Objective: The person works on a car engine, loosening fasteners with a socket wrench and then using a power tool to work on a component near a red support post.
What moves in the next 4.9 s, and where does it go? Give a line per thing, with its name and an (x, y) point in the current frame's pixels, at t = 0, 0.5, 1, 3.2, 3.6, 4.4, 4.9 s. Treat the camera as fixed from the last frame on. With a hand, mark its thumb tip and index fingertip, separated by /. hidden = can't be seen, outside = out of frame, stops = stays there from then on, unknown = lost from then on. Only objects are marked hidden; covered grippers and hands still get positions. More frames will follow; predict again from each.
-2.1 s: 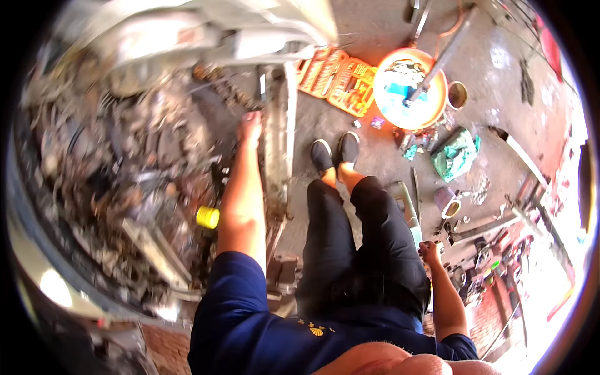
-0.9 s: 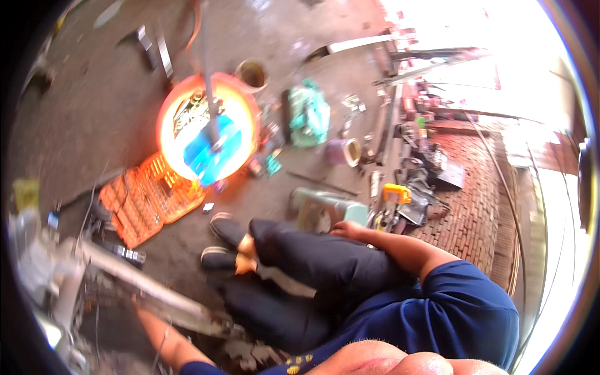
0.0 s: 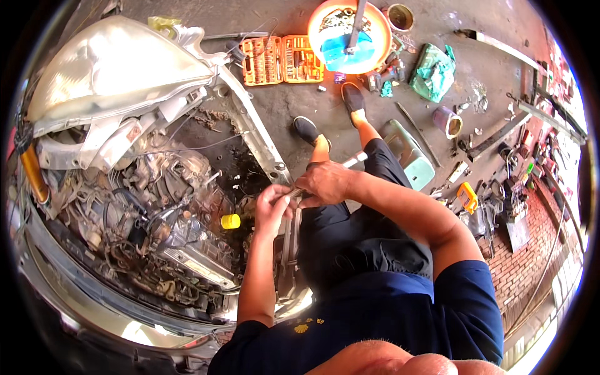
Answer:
long steel socket wrench: (323, 177) (371, 144) (385, 136) (342, 206) (358, 287) (264, 304) (247, 297)
short thin metal rod tool: hidden hidden hidden (381, 152) (345, 289) (287, 310) (280, 313)
left hand: (288, 195)/(289, 192) (302, 135)/(313, 138) (330, 125)/(334, 132) (344, 236)/(348, 226) (362, 320)/(357, 309) (284, 343)/(283, 335) (278, 312)/(277, 316)
right hand: (307, 205)/(305, 186) (330, 147)/(350, 151) (384, 142)/(387, 143) (396, 141)/(377, 145) (340, 297)/(341, 279) (307, 333)/(304, 324) (256, 331)/(251, 322)

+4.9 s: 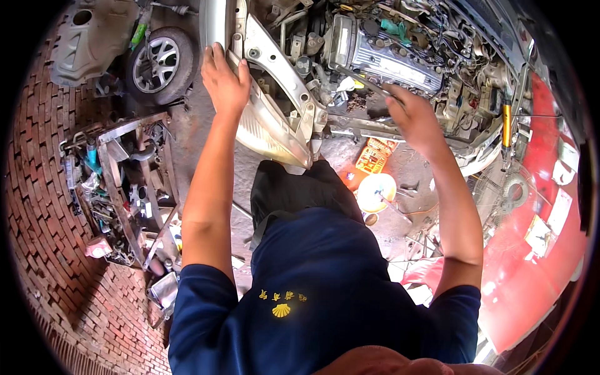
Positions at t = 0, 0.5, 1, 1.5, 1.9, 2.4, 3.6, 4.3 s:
long steel socket wrench: (366, 82) (359, 77) (387, 92) (368, 89) (339, 79) (334, 74) hidden hidden
short thin metal rod tool: (232, 61) (235, 65) (275, 74) (311, 84) (336, 93) (336, 98) (354, 98) (347, 98)
left hand: (242, 60)/(217, 46) (244, 64)/(218, 47) (358, 102)/(350, 84) (341, 100)/(342, 91) (343, 108)/(339, 98) (342, 112)/(336, 111) (351, 113)/(360, 105) (346, 112)/(348, 105)
right hand: (388, 99)/(386, 94) (357, 86)/(362, 88) (406, 103)/(401, 96) (376, 97)/(379, 90) (342, 90)/(346, 85) (339, 82)/(339, 82) (347, 82)/(350, 83) (340, 82)/(351, 79)

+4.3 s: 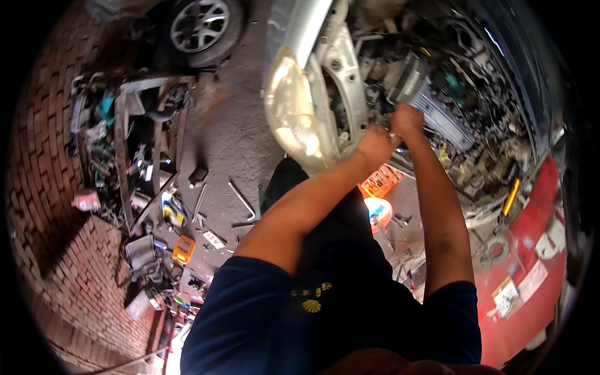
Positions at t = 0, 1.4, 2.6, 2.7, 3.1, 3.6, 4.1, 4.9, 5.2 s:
long steel socket wrench: hidden hidden hidden hidden hidden hidden (380, 127) (388, 125) (383, 77)
short thin metal rod tool: (392, 134) (387, 132) (397, 130) (398, 128) (402, 126) (396, 136) (382, 135) (308, 256) (294, 276)
left hand: (387, 147)/(391, 140) (388, 154)/(393, 136) (392, 156)/(404, 138) (393, 155)/(405, 135) (398, 147)/(409, 133) (390, 154)/(395, 142) (388, 154)/(387, 140) (383, 137)/(400, 113) (402, 78)/(394, 70)
right hand: (389, 115)/(399, 115) (388, 118)/(388, 115) (390, 110)/(398, 117) (393, 108)/(407, 110) (396, 103)/(408, 102) (386, 112)/(401, 117) (383, 119)/(387, 115) (329, 225)/(334, 222) (292, 269)/(286, 270)

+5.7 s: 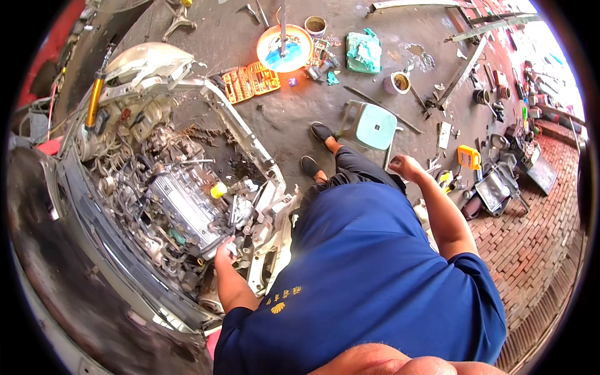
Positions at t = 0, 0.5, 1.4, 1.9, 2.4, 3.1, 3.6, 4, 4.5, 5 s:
short thin metal rod tool: (392, 170) (411, 183) (410, 183) (411, 182) (414, 182) (417, 185) (413, 189) hidden hidden hidden
left hand: (233, 234)/(230, 243) (230, 232)/(232, 245) (233, 234)/(238, 243) (233, 235)/(236, 240) (235, 234)/(235, 244) (231, 235)/(232, 243) (222, 236)/(226, 237) (233, 196)/(232, 207) (234, 173)/(232, 183) (227, 183)/(226, 194)
right hand: (390, 165)/(393, 163) (408, 174)/(411, 175) (410, 174)/(412, 177) (412, 172)/(413, 175) (410, 167)/(411, 169) (407, 163)/(408, 165) (402, 164)/(406, 164) (397, 162)/(400, 162) (398, 161)/(402, 161) (401, 155)/(405, 154)

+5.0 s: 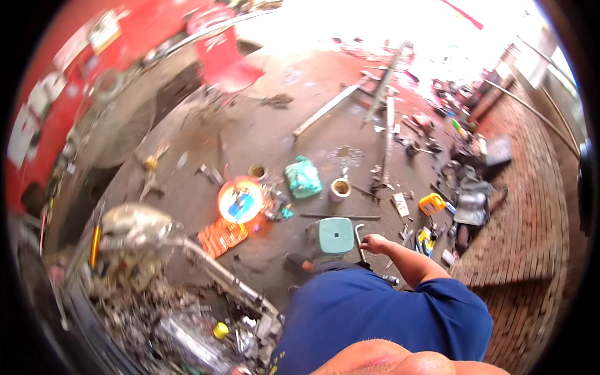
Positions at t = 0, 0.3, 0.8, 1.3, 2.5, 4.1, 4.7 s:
left hand: (225, 319)/(226, 328) (241, 358)/(244, 366) (242, 359)/(246, 357) (233, 361)/(239, 358) outside outside outside
right hand: (358, 247)/(363, 245) (321, 252)/(324, 249) (256, 324)/(252, 318) (246, 364)/(244, 361) (245, 357)/(244, 352) (246, 359)/(243, 359) (245, 359)/(243, 359)

